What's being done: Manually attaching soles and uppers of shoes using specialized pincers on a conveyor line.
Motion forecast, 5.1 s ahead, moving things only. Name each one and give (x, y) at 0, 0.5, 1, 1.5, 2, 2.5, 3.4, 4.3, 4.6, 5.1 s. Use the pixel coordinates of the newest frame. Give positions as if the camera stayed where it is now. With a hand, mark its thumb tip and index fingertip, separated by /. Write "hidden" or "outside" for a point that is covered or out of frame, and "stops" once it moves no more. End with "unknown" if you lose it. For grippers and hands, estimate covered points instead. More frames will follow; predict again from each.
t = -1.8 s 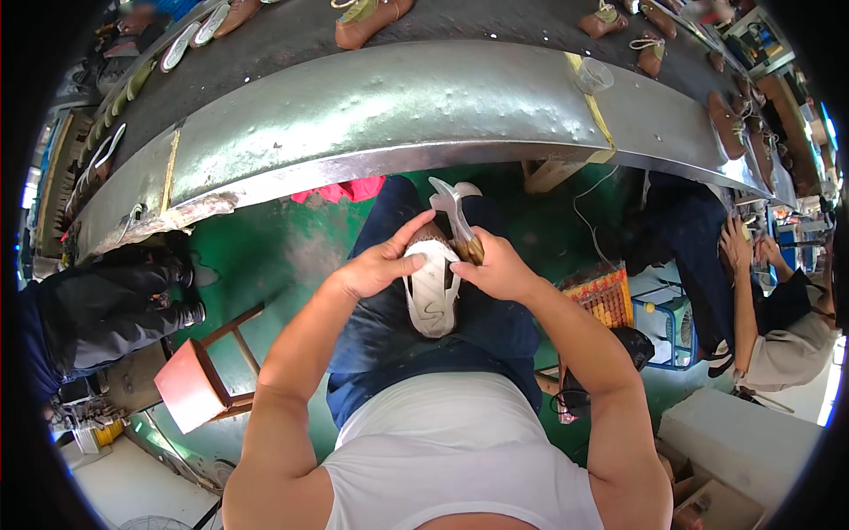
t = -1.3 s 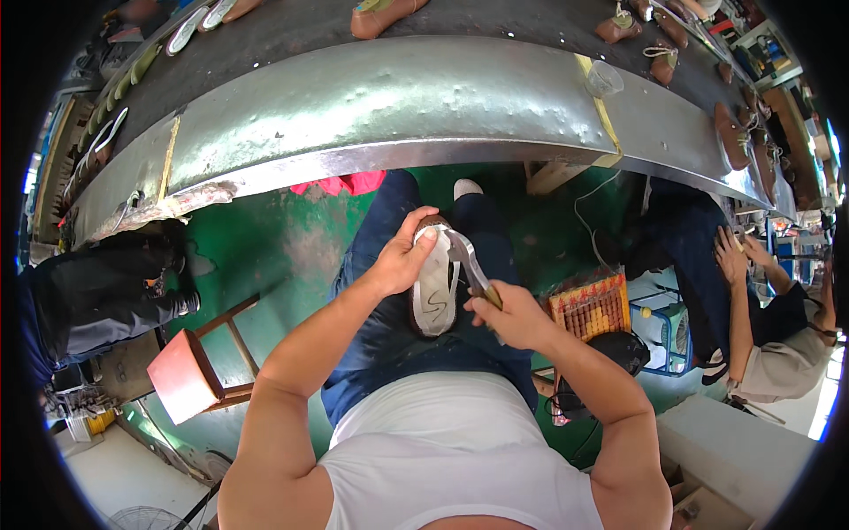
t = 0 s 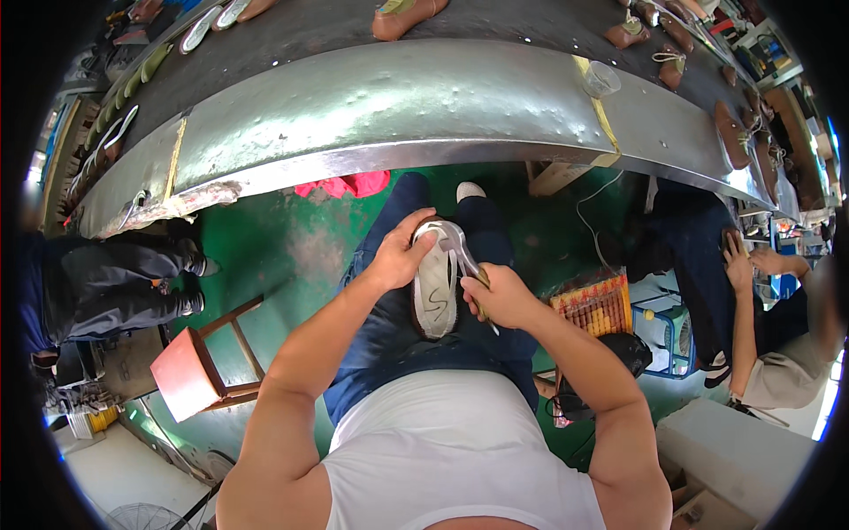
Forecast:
metal lasting pincers: (471, 269) (468, 273) (472, 242) (494, 280) (494, 292) (469, 293) (497, 261) (527, 266) (517, 274) (494, 293)
brown shoe with white insole: (435, 278) (436, 280) (443, 281) (451, 283) (468, 277) (456, 281) (456, 272) (443, 240) (451, 284) (461, 284)
left hand: (432, 236)/(433, 212) (432, 248)/(437, 219) (445, 250)/(441, 218) (429, 292)/(455, 246) (450, 317)/(436, 260) (419, 260)/(451, 267) (449, 277)/(449, 241) (434, 240)/(415, 197) (462, 276)/(454, 251) (446, 282)/(444, 280)
right hand: (460, 287)/(464, 295) (476, 302)/(487, 297) (481, 262)/(489, 266) (473, 297)/(483, 283) (513, 314)/(505, 282) (492, 316)/(498, 305) (501, 288)/(516, 291) (523, 275)/(519, 285) (515, 299)/(514, 294) (500, 313)/(506, 321)

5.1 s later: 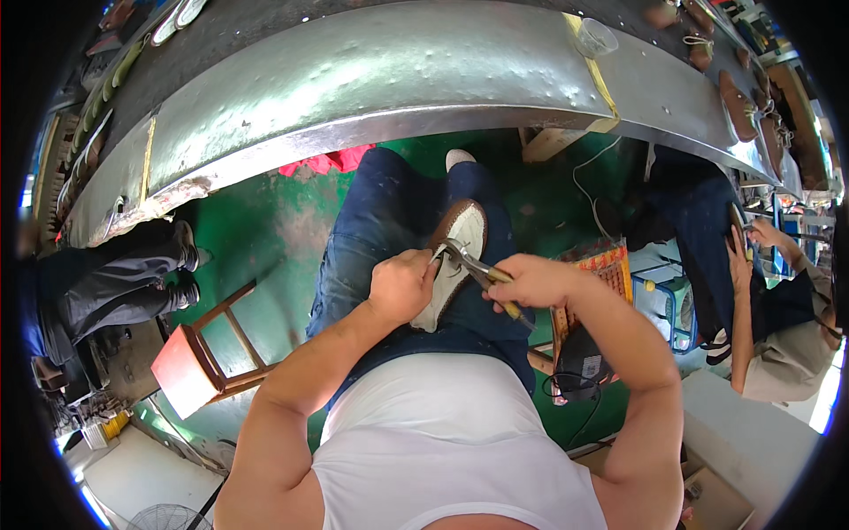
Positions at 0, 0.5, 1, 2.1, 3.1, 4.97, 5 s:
metal lasting pincers: (483, 272) (464, 269) (495, 272) (472, 301) (461, 268) (677, 120) (674, 118)
brown shoe with white insole: (448, 262) (438, 260) (446, 266) (444, 267) (449, 263) outside outside
left hand: (432, 261)/(430, 258) (433, 235)/(439, 219) (457, 244)/(451, 230) (458, 250)/(450, 234) (438, 301)/(418, 244) outside outside
right hand: (490, 293)/(496, 301) (466, 296)/(477, 296) (509, 300)/(498, 298) (486, 320)/(498, 307) (470, 292)/(484, 291) (671, 127)/(687, 128) (672, 128)/(688, 128)

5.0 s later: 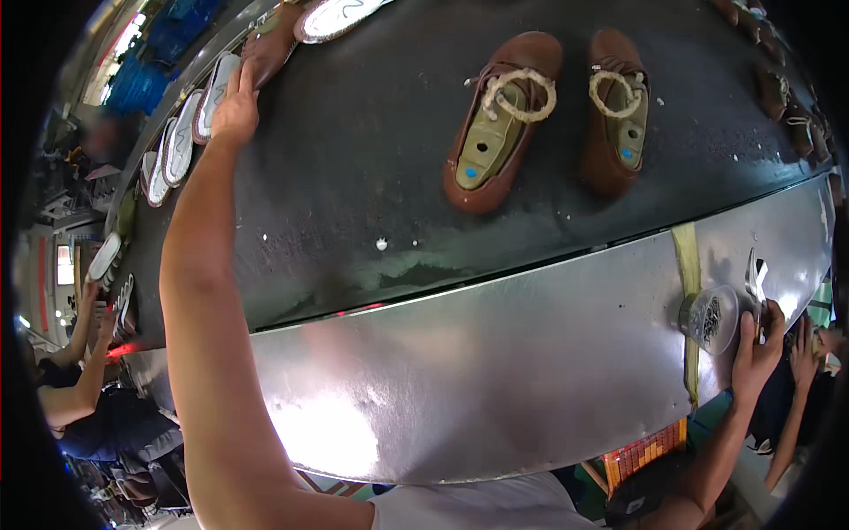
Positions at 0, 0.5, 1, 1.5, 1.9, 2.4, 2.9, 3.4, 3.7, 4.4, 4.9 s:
metal lasting pincers: (757, 291) (747, 295) (737, 268) (631, 423) (538, 474) (514, 454) (522, 477) (516, 501) (521, 486) (523, 473) (549, 460)
brown shoe with white insole: (338, 16) (349, 6) (281, 232) (291, 372) (408, 480) (497, 468) (482, 475) (485, 474) (491, 468) (493, 462) (501, 440)
brown shoe with white insole: (272, 42) (256, 39) (228, 218) (229, 394) stops
left hand: (253, 89)/(253, 62) (318, 17)/(287, 23) (233, 272)/(216, 275) (319, 353)/(269, 293) (400, 481)/(389, 440) (492, 468)/(488, 441) (470, 474)/(469, 446) (471, 474)/(471, 440) (480, 465)/(480, 436) (483, 457)/(485, 431) (494, 452)/(489, 418)
right hand: (752, 314)/(769, 302) (742, 315)/(759, 301) (733, 289)/(753, 275) (617, 442)/(612, 431) (522, 506)/(533, 477) (515, 476)/(513, 455) (521, 500)/(519, 485) (515, 515)/(506, 508) (516, 499)/(515, 495) (534, 493)/(540, 485) (519, 488)/(543, 466)

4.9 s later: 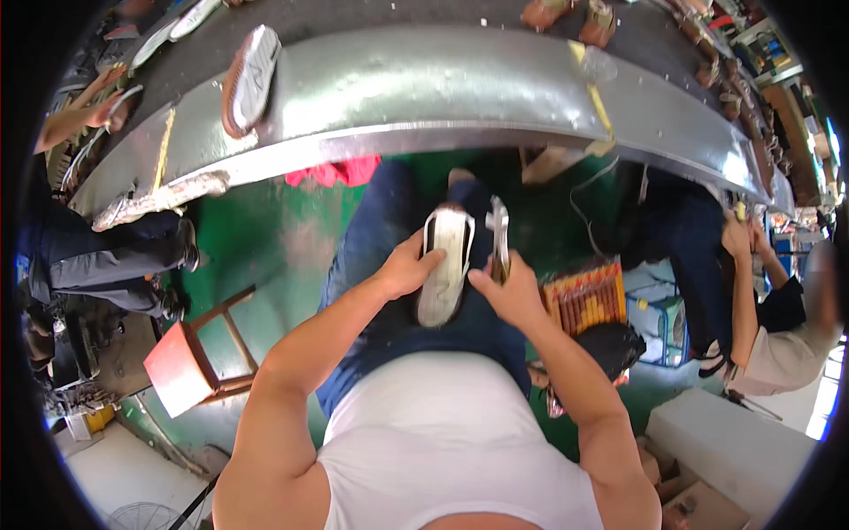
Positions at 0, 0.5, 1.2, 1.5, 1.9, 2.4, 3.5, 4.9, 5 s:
metal lasting pincers: (500, 242) (486, 244) (462, 295) (474, 269) (492, 251) (513, 262) (482, 286) (489, 234) (477, 227)
brown shoe with white insole: (444, 265) (445, 269) (450, 264) (450, 261) (453, 262) (445, 258) (457, 279) (448, 264) (447, 266)
left hand: (440, 258)/(437, 225) (425, 298)/(429, 248) (418, 260)/(421, 251) (424, 265)/(420, 245) (442, 281)/(448, 249) (414, 307)/(410, 245) (435, 285)/(438, 274) (443, 270)/(445, 234) (445, 270)/(436, 231)
right hand: (470, 276)/(492, 265) (474, 276)/(485, 266) (474, 313)/(480, 304) (489, 284)/(491, 268) (490, 275)/(501, 276) (508, 274)/(508, 287) (500, 315)/(510, 309) (492, 244)/(487, 261) (484, 242)/(477, 256)

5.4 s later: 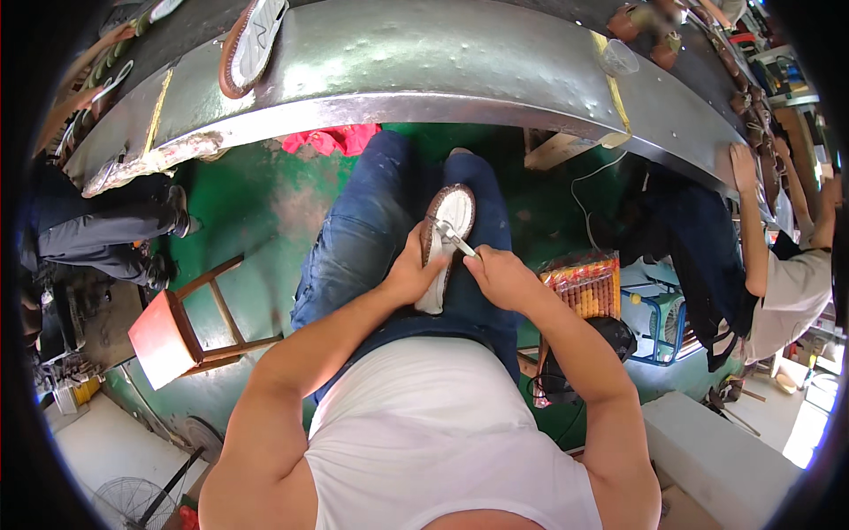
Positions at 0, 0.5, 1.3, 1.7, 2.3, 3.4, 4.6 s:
metal lasting pincers: (462, 244) (500, 253) (497, 245) (503, 247) (467, 254) (469, 235) (485, 215)
brown shoe with white insole: (444, 246) (423, 193) outside stops
brown shoe with white insole: (252, 44) (252, 44) (248, 44) (368, 192) (428, 250) (430, 247) (442, 251)
left hand: (438, 257)/(403, 217) (382, 214)/(384, 162) (269, 6)/(257, 20) (339, 144)/(359, 117) (428, 212)/(433, 175) (433, 198)/(443, 177) (422, 245)/(444, 211)
right hand: (468, 261)/(480, 265) (507, 255)/(490, 268) (507, 244)/(486, 261) (498, 255)/(490, 258) (461, 282)/(452, 278) (473, 261)/(481, 257) (454, 242)/(484, 231)

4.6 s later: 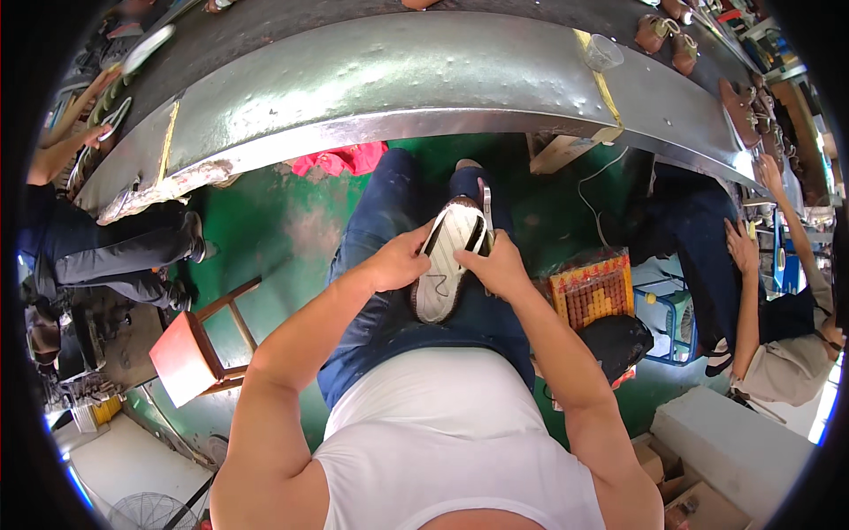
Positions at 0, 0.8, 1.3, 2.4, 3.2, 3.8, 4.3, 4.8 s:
metal lasting pincers: (487, 223) (470, 287) (474, 280) (507, 255) (491, 258) (500, 278) (486, 269) (478, 279)
brown shoe with white insole: (447, 261) (463, 261) (468, 260) (460, 255) (451, 249) (450, 264) (456, 264) (448, 262)
left hand: (427, 257)/(447, 222) (448, 303)/(444, 244) (448, 298)/(437, 238) (449, 275)/(461, 238) (430, 298)/(419, 243) (449, 266)/(441, 241) (437, 250)/(436, 242) (451, 242)/(445, 229)
right hand: (458, 251)/(488, 239) (503, 304)/(502, 288) (507, 305)/(503, 293) (515, 282)/(523, 281) (490, 282)/(498, 290) (508, 308)/(510, 301) (499, 295)/(513, 295) (481, 294)/(478, 299)

